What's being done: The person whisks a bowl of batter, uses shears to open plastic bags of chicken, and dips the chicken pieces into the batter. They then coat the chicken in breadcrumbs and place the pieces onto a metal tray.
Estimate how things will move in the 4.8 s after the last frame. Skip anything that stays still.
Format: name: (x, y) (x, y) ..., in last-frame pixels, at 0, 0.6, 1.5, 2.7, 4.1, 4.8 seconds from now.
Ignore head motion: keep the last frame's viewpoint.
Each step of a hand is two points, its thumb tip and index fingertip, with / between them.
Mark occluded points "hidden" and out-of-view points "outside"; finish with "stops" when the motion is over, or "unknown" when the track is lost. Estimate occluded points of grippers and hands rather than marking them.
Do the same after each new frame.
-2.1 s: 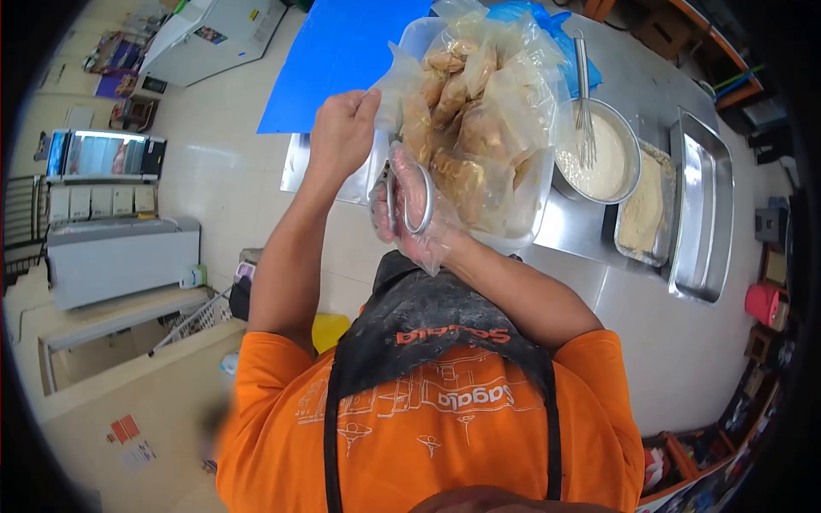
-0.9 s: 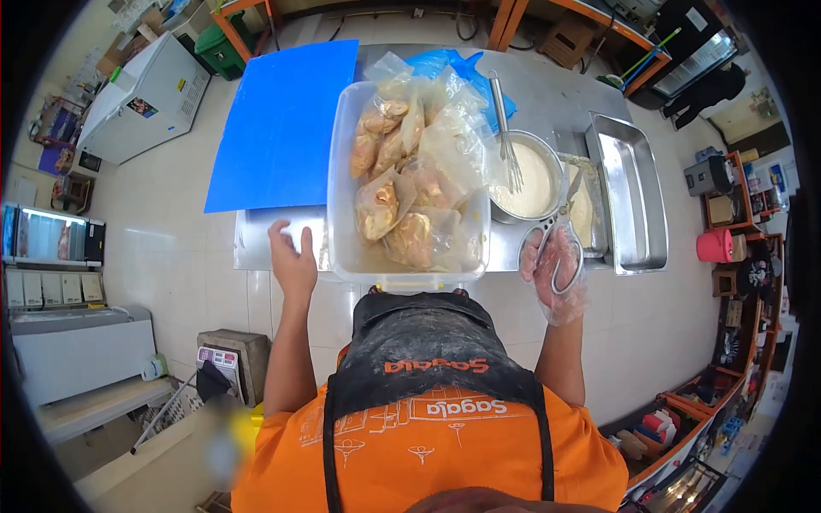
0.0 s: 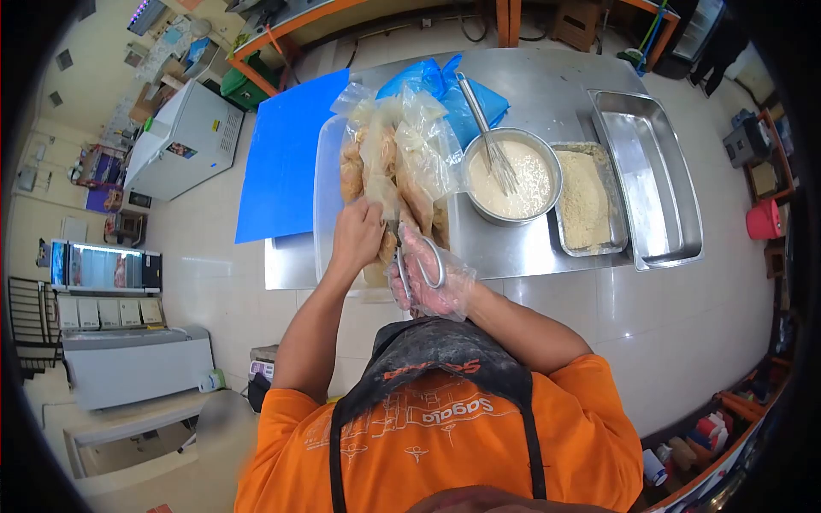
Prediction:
metal kitchen shears: (408, 250) (397, 188) (527, 223) (386, 306) (352, 305) (292, 272)
clear plastic bag of chicken: (391, 186) (366, 174) (404, 199) stops
clear plastic bag of chicken: (405, 255) (405, 255) (405, 255) (381, 243) (377, 262) (377, 262)
clear plastic bag top: (380, 192) (319, 212) hidden hidden hidden hidden
clear plastic bag top: hidden hidden hidden (351, 217) (331, 261) (327, 254)
left hand: (376, 203)/(374, 217) (296, 221)/(309, 220) (420, 270)/(392, 274) (336, 219)/(328, 210) (327, 264)/(319, 256) (307, 314)/(305, 308)
right hand: (408, 226)/(397, 271) (396, 169)/(382, 208) (540, 221)/(513, 247) (385, 298)/(384, 334) (325, 310)/(344, 318) (301, 312)/(302, 308)

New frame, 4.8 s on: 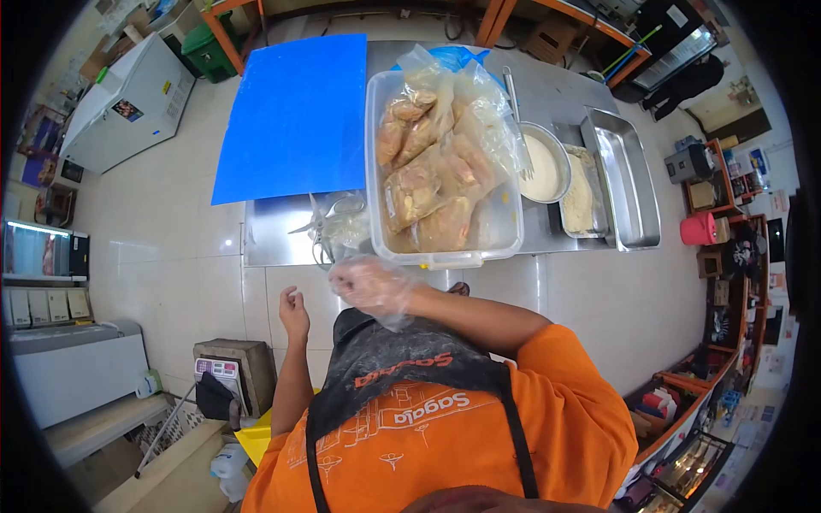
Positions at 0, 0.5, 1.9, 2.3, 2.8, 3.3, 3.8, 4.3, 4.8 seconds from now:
raw chicken piece: hidden hidden (481, 166) (479, 165) (482, 169) (475, 173) (491, 168) (501, 175) (595, 171)
left hand: (299, 295)/(295, 289) (325, 312)/(323, 309) (324, 314)/(324, 312) (322, 308)/(321, 308) (322, 313)/(323, 313) (326, 314)/(326, 314) (322, 319)/(322, 318) (313, 300)/(314, 299) (365, 110)/(363, 94)
right hand: (343, 285)/(341, 281) (460, 156)/(461, 153) (489, 161)/(475, 130) (483, 148)/(474, 127) (490, 150)/(491, 152) (482, 174)/(488, 169) (505, 159)/(502, 154) (518, 178)/(520, 172) (601, 167)/(600, 174)

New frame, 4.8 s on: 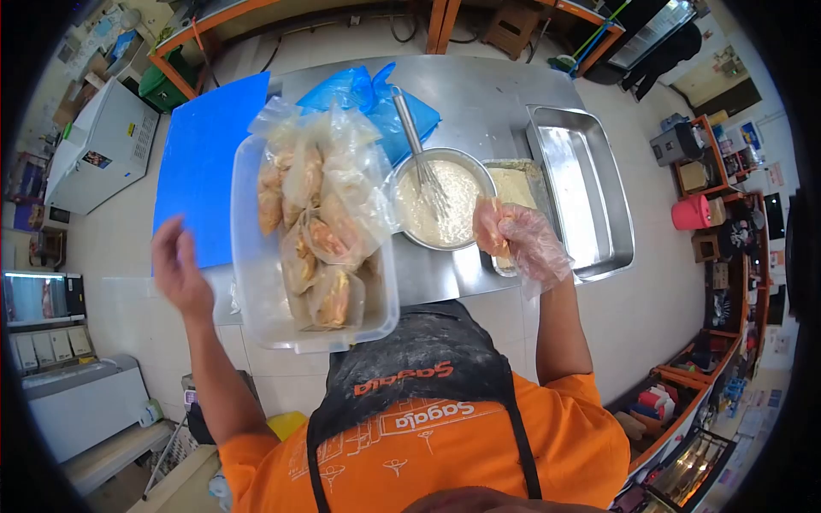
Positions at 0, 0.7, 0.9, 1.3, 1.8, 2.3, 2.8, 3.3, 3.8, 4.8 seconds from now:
metal whisk: (418, 154) (402, 174) (403, 174) (419, 164) (404, 161) (395, 162) stops
raw chicken piece: (490, 226) (527, 239) (526, 222) (514, 219) (500, 215) (477, 200) (441, 209) (443, 218) (463, 215) (500, 194)
left hand: (181, 235)/(176, 219) (380, 146)/(380, 131) (387, 160)/(380, 149) (405, 152)/(392, 140) (394, 146)/(389, 141) (371, 148)/(384, 109) (272, 311)/(262, 296) (254, 331)/(251, 323) (268, 316)/(268, 310) (268, 303)/(268, 295)
right hand: (500, 219)/(500, 228) (536, 237)/(536, 236) (533, 220)/(532, 220) (525, 217)/(525, 220) (512, 211)/(516, 215) (491, 195)/(492, 196) (446, 209)/(451, 207) (449, 213)/(459, 210) (462, 196)/(472, 199) (522, 183)/(526, 189)

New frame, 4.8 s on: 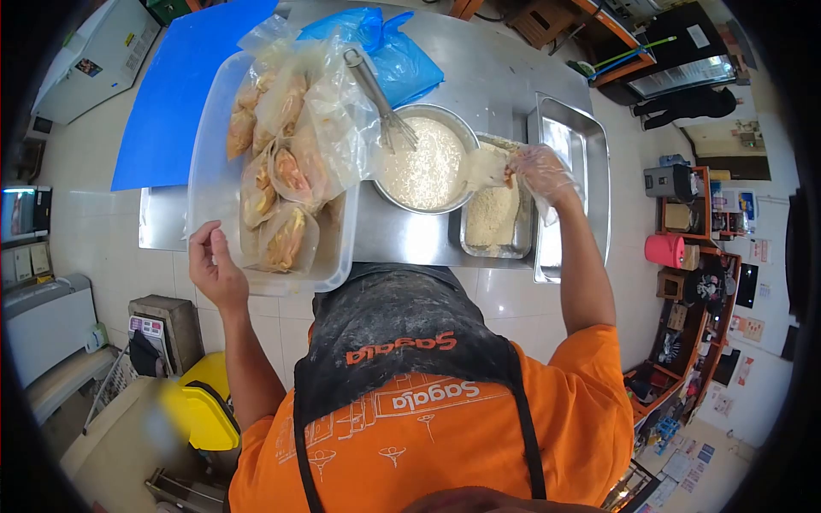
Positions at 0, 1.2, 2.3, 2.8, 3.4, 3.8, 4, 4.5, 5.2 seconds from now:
raw chicken piece: (488, 168) (488, 195) (488, 195) (488, 195) (492, 184) (488, 184) (486, 189) (494, 190) (498, 191)
left hand: (215, 232)/(217, 223) (206, 231)/(212, 227) (202, 235)/(206, 227) (203, 232)/(207, 225) (198, 238)/(207, 228) (193, 233)/(203, 225) (194, 231)/(205, 223) (198, 235)/(211, 227) (203, 236)/(218, 229)
right hand: (514, 163)/(516, 170) (512, 187)/(507, 174) (483, 225)/(502, 215) (511, 195)/(514, 187) (486, 161)/(504, 157) (477, 173)/(493, 155) (474, 184)/(491, 160) (501, 182)/(499, 170) (507, 201)/(511, 189)

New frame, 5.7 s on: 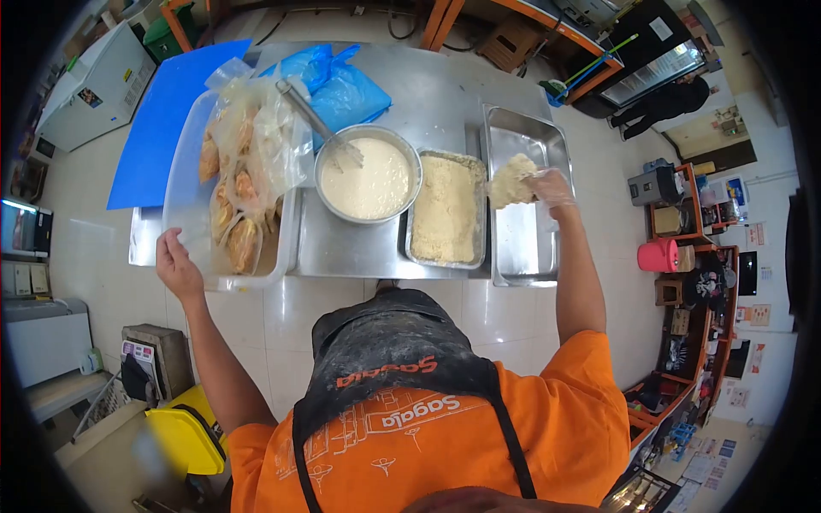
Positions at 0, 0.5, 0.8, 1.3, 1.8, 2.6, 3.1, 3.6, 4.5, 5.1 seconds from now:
raw chicken piece: (512, 181) (501, 146) (499, 146) (492, 154) (502, 144) (502, 141) (502, 141) hidden hidden hidden
left hand: (170, 233)/(180, 230) (170, 232)/(177, 233) (178, 226)/(181, 232) (184, 223)/(183, 231) (185, 221)/(183, 230) (186, 223)/(185, 230) (172, 234)/(181, 233) (174, 232)/(181, 231) (177, 240)/(181, 239) (172, 243)/(180, 240)
right hand: (522, 181)/(525, 184) (525, 141)/(527, 144) (517, 139)/(518, 142) (491, 152)/(497, 154) (509, 138)/(503, 132) (521, 136)/(524, 135) (521, 144)/(523, 140) (239, 186)/(244, 185) (243, 186)/(248, 177) (261, 255)/(258, 251)

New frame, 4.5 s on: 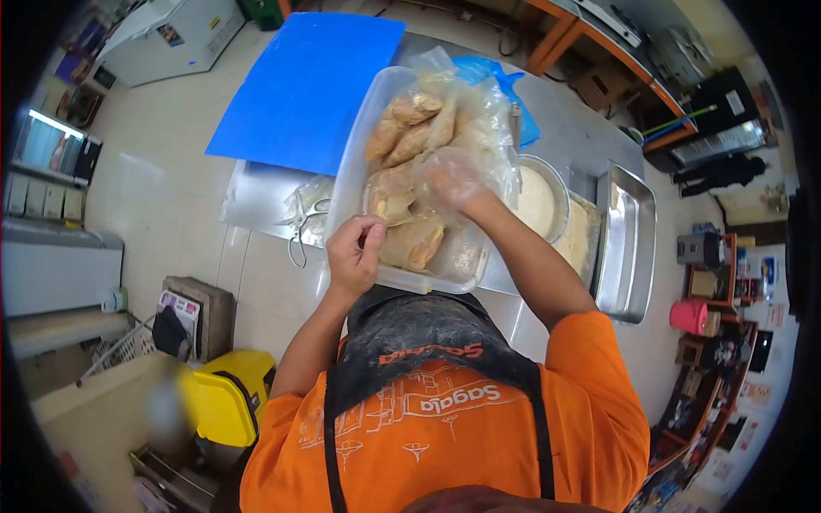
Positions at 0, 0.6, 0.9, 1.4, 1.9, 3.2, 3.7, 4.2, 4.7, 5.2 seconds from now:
raw chicken piece: (423, 246) (424, 249) (421, 245) (430, 243) (457, 174) (493, 165) (543, 208) (529, 218) (530, 225) (550, 205)
right hand: (432, 182)/(434, 174) (437, 256)/(431, 251) (422, 247)/(422, 242) (448, 237)/(443, 231) (464, 177)/(460, 165) (519, 165)/(518, 168) (543, 205)/(553, 212) (535, 217)/(536, 215) (533, 219)/(537, 219) (566, 205)/(569, 207)

